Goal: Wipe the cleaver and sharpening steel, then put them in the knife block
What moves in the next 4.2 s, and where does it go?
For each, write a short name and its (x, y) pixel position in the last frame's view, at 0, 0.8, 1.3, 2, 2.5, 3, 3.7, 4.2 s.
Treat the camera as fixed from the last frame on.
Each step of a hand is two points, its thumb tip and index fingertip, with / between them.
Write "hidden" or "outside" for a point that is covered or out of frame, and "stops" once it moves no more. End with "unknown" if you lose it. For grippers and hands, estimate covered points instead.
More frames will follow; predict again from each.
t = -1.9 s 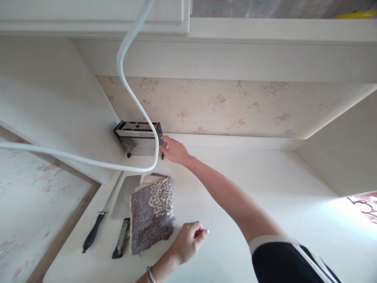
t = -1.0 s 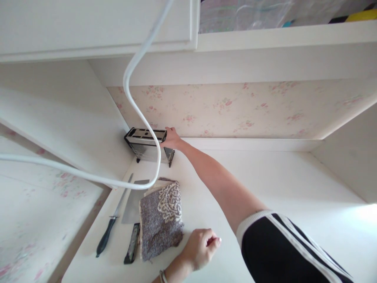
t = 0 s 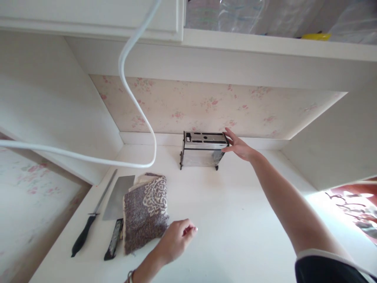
brown patterned cloth: (145, 212) (145, 212) (160, 214) (160, 220) (160, 222) (170, 233) (199, 243) (221, 240)
cleaver: (118, 206) (120, 206) (121, 206) (127, 208) (127, 215) (128, 219) (131, 222) (158, 230)
left hand: (196, 228)/(194, 238) (117, 231)/(110, 241) (129, 225)/(120, 232) (134, 227)/(128, 238) (134, 236)/(127, 245) (133, 242)/(126, 250) (137, 242)/(132, 249) (166, 268)/(163, 267)
right hand: (223, 148)/(225, 128) (151, 242)/(146, 212) (180, 227)/(170, 213) (181, 226)/(169, 215) (180, 240)/(167, 223) (191, 244)/(184, 229) (216, 244)/(212, 230) (241, 243)/(241, 228)

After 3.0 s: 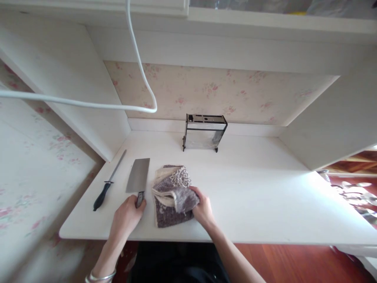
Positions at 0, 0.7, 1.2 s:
brown patterned cloth: (174, 195) (200, 203) (218, 201)
cleaver: (139, 182) (142, 184) (166, 183)
left hand: (144, 200)/(138, 206) (148, 198)/(143, 205) (172, 209)/(169, 212)
right hand: (193, 201)/(187, 189) (213, 198)/(211, 192) (234, 198)/(235, 190)

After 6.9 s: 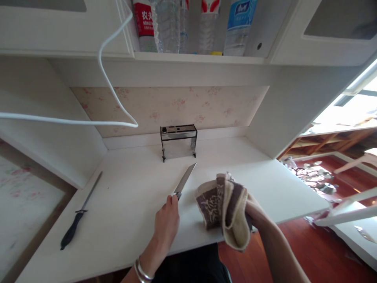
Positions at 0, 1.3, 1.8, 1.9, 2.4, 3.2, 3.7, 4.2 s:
brown patterned cloth: (225, 209) (230, 200) (239, 200) (241, 199) (212, 196) (180, 190) (175, 197) (185, 198)
cleaver: (183, 183) (194, 188) (197, 193) stops
black-handled sharpening steel: (81, 211) (81, 211) (81, 211) (81, 211) (78, 213) (151, 213) (170, 218) (174, 229)
left hand: (172, 205)/(175, 204) (198, 211)/(200, 210) (185, 205)/(185, 208) (158, 200)/(159, 201) (84, 214)/(69, 216) (155, 218)/(156, 217) (173, 225)/(172, 223) (175, 238)/(175, 235)
right hand: (231, 197)/(231, 192) (238, 201)/(236, 195) (247, 201)/(243, 194) (249, 201)/(245, 193) (222, 196)/(217, 189) (184, 195)/(181, 186) (185, 203)/(181, 203) (187, 194)/(183, 190)

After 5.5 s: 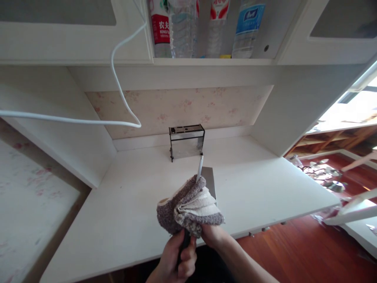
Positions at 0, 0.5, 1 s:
brown patterned cloth: (188, 208) (213, 178) (243, 178)
black-handled sharpening steel: (187, 234) (193, 233) (178, 227)
left hand: (185, 228)/(194, 242) (187, 229)/(194, 252) (172, 228)/(183, 243)
right hand: (193, 209)/(188, 195) (215, 172)/(212, 168) (255, 170)/(244, 169)

